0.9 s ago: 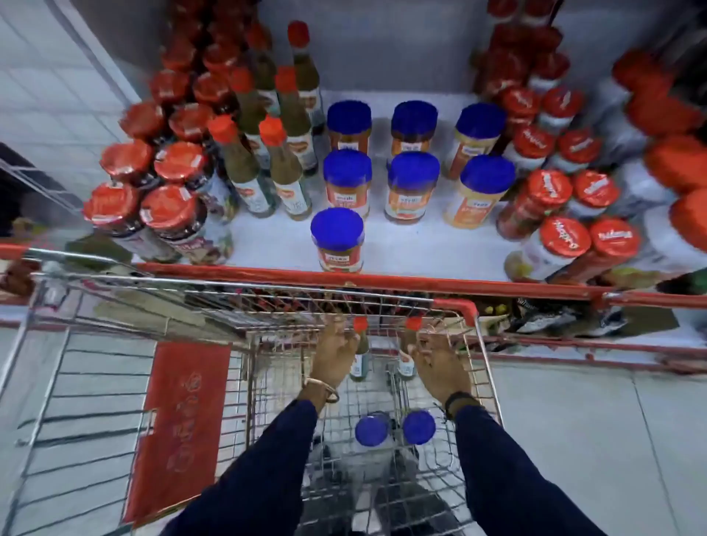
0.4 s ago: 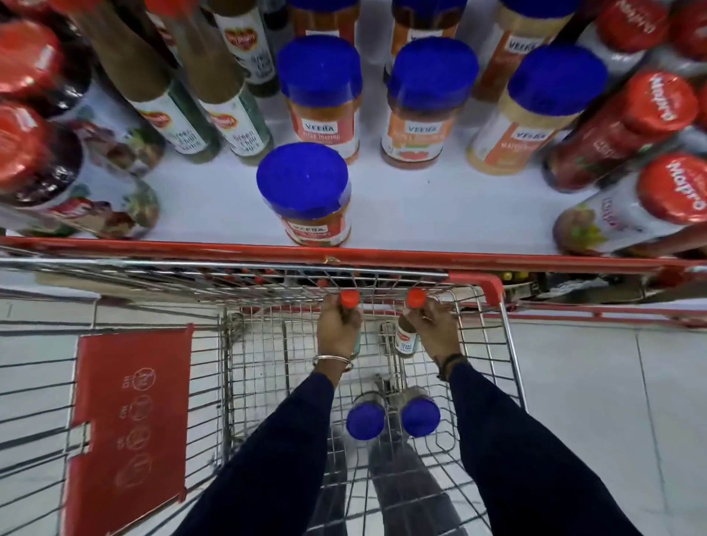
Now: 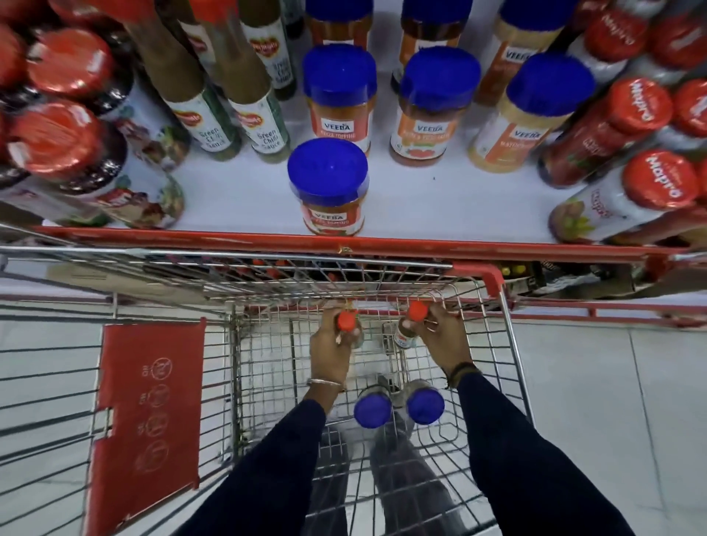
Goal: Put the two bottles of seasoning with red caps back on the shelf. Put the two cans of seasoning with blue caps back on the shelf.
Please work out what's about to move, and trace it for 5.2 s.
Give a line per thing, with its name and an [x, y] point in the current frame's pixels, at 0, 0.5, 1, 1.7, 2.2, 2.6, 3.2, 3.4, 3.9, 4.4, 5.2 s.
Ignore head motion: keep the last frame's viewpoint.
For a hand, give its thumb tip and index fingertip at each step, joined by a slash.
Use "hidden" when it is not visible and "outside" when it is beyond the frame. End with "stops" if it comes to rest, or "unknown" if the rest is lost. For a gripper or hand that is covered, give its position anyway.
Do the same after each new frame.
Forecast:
red-capped green sauce bottle: [350, 330] [283, 360] [39, 232] [151, 175] [159, 167] stops
red-capped green sauce bottle: [410, 326] [369, 347] [207, 221] [232, 174] [243, 172] stops
blue-lidded jar with green label: [373, 407] [373, 407] [373, 407] [373, 407] [373, 407] [373, 407] [382, 406] [377, 401] [392, 352] [449, 198] [434, 195]
blue-lidded jar with orange label: [423, 402] [423, 402] [423, 402] [423, 402] [423, 402] [423, 402] [418, 406] [422, 400] [503, 367] [587, 188] [517, 196]
left hand: [358, 328]/[347, 312] [290, 357]/[269, 331] [24, 193]/outside [142, 150]/[92, 87] [87, 173]/[20, 98] [344, 375]/[339, 338] [381, 429]/[375, 391] [377, 427]/[371, 387] [414, 405]/[391, 333] [493, 241]/[488, 141] [457, 214]/[467, 133]
right hand: [403, 323]/[410, 316] [360, 348]/[379, 305] [139, 174]/[190, 57] [186, 151]/[212, 93] [203, 210]/[259, 106] [398, 387]/[411, 345] [439, 425]/[416, 389] [443, 423]/[424, 386] [498, 422]/[510, 349] [601, 222]/[623, 131] [543, 215]/[540, 145]

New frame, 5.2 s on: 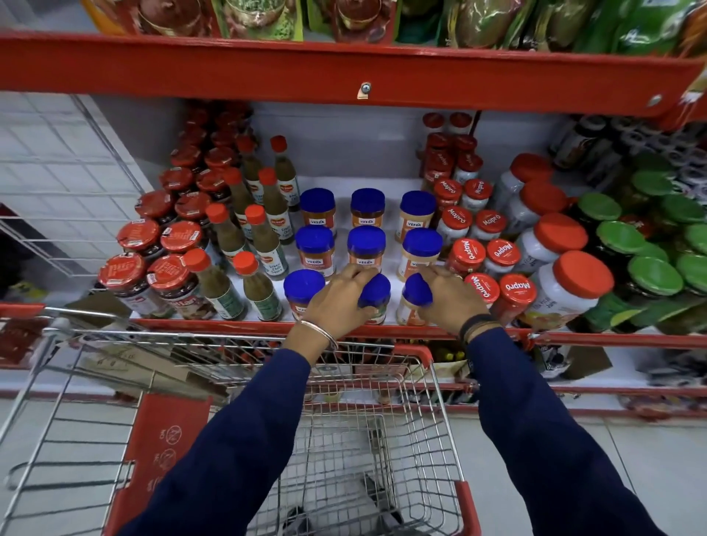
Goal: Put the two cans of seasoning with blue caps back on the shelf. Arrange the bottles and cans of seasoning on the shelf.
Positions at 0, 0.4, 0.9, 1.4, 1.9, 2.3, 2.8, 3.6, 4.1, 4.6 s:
left hand: [373, 308]/[375, 267] [270, 301]/[266, 280] [204, 282]/[202, 242] [214, 278]/[201, 256] [211, 279]/[204, 255] [213, 279]/[206, 256] [251, 313]/[252, 293] [321, 303]/[345, 297] [362, 337]/[382, 332] [402, 303]/[403, 297]
right hand: [419, 308]/[417, 272] [323, 316]/[323, 286] [238, 280]/[257, 264] [247, 283]/[251, 258] [242, 284]/[253, 270] [243, 285]/[250, 270] [324, 306]/[332, 293] [395, 307]/[387, 294] [444, 335]/[432, 320] [457, 308]/[446, 304]

